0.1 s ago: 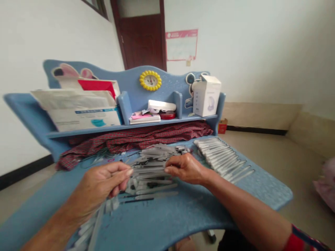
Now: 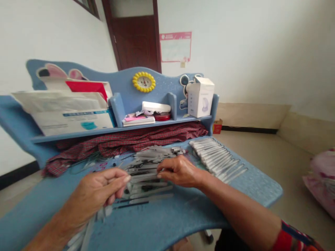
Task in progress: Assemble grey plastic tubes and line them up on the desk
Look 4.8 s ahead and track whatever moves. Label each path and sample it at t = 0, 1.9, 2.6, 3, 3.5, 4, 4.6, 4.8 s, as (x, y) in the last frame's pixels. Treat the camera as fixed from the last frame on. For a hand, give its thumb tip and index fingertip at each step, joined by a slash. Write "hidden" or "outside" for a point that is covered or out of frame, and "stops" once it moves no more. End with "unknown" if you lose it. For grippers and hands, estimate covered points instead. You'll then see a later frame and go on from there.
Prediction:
thin black pen refill: (132, 205) (132, 205) hidden hidden (136, 212) (161, 190) stops
left hand: (128, 178)/(126, 187) (125, 197)/(126, 202) (135, 202)/(138, 200) (138, 204)/(138, 207) (124, 193)/(122, 200) (118, 194)/(120, 198) (122, 200)/(128, 202) (122, 201)/(128, 205)
right hand: (158, 177)/(158, 177) (176, 207)/(182, 212) (171, 203)/(175, 204) (150, 199)/(158, 201) (155, 208)/(158, 213) (181, 187)/(186, 193) (183, 183)/(188, 188) (181, 184)/(188, 189)

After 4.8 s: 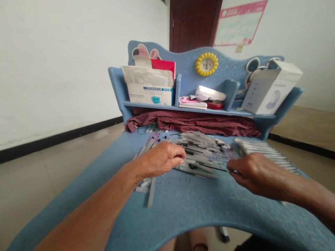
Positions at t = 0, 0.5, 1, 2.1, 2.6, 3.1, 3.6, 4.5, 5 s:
grey plastic pen tube: (189, 161) (194, 159) (188, 138) (200, 156) (200, 157) stops
thin black pen refill: (213, 167) (209, 159) hidden hidden hidden hidden hidden hidden hidden
small black pen tip: hidden hidden hidden (209, 152) (207, 156) (206, 159) (205, 160) hidden hidden
left hand: (181, 162)/(183, 166) (184, 163)/(187, 166) (186, 143)/(186, 141) (192, 158)/(192, 159) (193, 163)/(192, 163) stops
right hand: (233, 171)/(239, 179) (227, 159)/(233, 170) (204, 168)/(204, 173) (211, 155)/(211, 156) (209, 160)/(209, 161) (208, 162)/(207, 166) (207, 161)/(207, 168) (204, 158)/(210, 168) (202, 159)/(208, 166)

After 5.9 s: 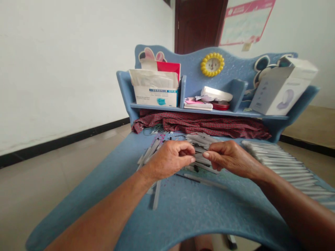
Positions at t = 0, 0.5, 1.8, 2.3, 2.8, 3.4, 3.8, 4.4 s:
grey plastic pen tube: (199, 156) (205, 157) (219, 142) (223, 148) (221, 147) (212, 147) (211, 147) (225, 147)
translucent pen cap: hidden hidden hidden (191, 157) (193, 155) (187, 148) (187, 148) (194, 150)
left hand: (194, 160)/(194, 159) (194, 160)/(196, 160) (190, 169)/(189, 169) (188, 160)/(188, 162) (190, 158)/(190, 158) (187, 147)/(186, 148) (187, 148)/(186, 149) (195, 149)/(191, 150)
right hand: (203, 156)/(214, 168) (203, 160)/(209, 167) (223, 142)/(230, 150) (233, 142)/(240, 153) (231, 145)/(237, 155) (216, 156)/(223, 163) (215, 155)/(222, 165) (206, 158)/(204, 157)

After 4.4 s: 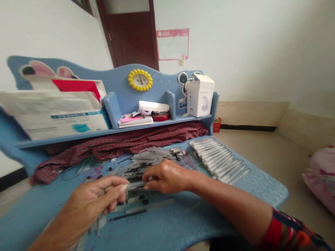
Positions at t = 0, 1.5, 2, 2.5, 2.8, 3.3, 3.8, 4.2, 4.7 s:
grey plastic pen tube: (136, 185) (233, 194) stops
grey plastic pen tube: (152, 206) (152, 206) (152, 206) (152, 206) (152, 206) (152, 206) (152, 206) (152, 206) (159, 213)
left hand: (126, 187)/(127, 187) (124, 203)/(127, 205) (128, 209)/(132, 208) (131, 209)/(132, 214) (131, 208)/(131, 210) (133, 208)/(134, 208) (130, 208)/(132, 207) (135, 210)/(136, 211) (144, 220)/(149, 219)

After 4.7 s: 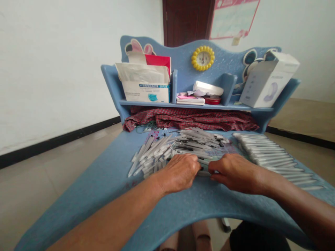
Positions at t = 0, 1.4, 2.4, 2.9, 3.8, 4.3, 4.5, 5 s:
grey plastic pen tube: (204, 174) hidden (191, 158) (191, 138) (196, 142) stops
thin black pen refill: hidden (226, 158) (217, 159) hidden hidden hidden hidden hidden
left hand: (193, 173)/(195, 174) (179, 154)/(180, 156) (183, 161)/(183, 163) (184, 149)/(188, 151) (185, 155)/(187, 158) (185, 156)/(187, 159) stops
right hand: (214, 176)/(215, 178) (245, 162)/(252, 168) (244, 156)/(244, 163) (210, 164)/(213, 169) (210, 134)/(208, 134) stops

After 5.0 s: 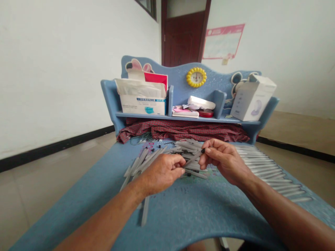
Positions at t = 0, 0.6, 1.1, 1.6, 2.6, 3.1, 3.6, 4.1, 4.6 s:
grey plastic pen tube: (193, 159) (194, 161) (194, 165) (194, 167) (194, 167) (193, 168) (191, 165) (191, 170) (199, 166)
left hand: (182, 171)/(185, 174) (187, 176)/(187, 176) (185, 177)/(185, 178) (181, 178)/(183, 180) (181, 178)/(183, 180) (181, 178)/(182, 181) (180, 171)/(181, 174) (183, 168)/(182, 169) (182, 175)/(183, 174)
right hand: (206, 150)/(204, 150) (205, 152)/(203, 152) (204, 160)/(203, 159) (204, 159)/(206, 167) (202, 160)/(210, 173) (201, 164)/(210, 176) (198, 161)/(210, 172) (197, 165)/(197, 166) (207, 155)/(210, 158)

